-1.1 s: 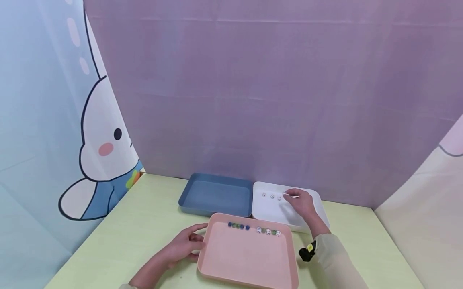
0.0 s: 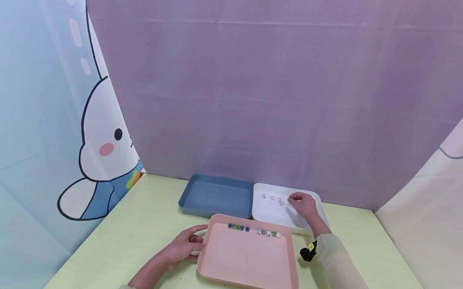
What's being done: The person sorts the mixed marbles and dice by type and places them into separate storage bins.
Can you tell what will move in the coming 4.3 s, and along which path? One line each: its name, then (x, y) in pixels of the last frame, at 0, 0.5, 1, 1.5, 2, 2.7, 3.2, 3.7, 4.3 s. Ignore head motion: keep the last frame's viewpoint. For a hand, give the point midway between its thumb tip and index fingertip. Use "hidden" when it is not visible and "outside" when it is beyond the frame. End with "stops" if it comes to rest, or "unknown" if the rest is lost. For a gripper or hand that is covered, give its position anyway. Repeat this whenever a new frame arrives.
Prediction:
right hand: (289, 199) (288, 199) (281, 197) (271, 203) (264, 215) (259, 225) (258, 228) (260, 232) (259, 232)

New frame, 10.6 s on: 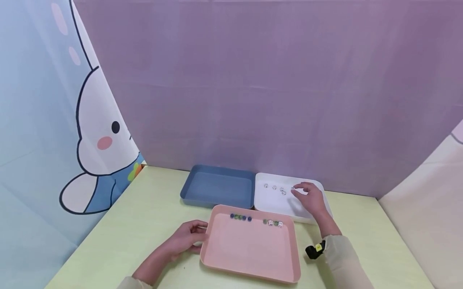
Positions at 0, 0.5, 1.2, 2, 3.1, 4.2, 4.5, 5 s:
small white die: (271, 222) (271, 222) (271, 222) (271, 222) hidden (266, 220) (265, 213) (272, 204)
right hand: (293, 190) (294, 187) (283, 192) (270, 203) (269, 222) (266, 220) (264, 214) (271, 206)

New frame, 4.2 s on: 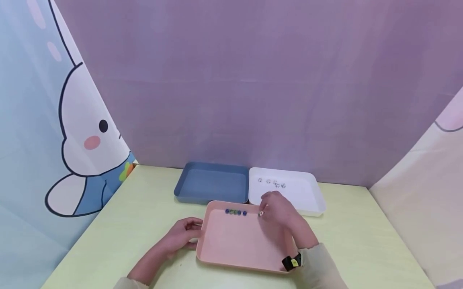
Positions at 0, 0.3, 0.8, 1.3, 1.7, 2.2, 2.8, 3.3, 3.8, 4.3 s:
small white die: (261, 214) (260, 207) (267, 198) (274, 194) (276, 187) (278, 184) (279, 184) (276, 183) (277, 182) (275, 188)
right hand: (261, 214) (259, 208) (266, 200) (272, 194) (275, 190) (277, 185) (278, 184) (275, 183) stops

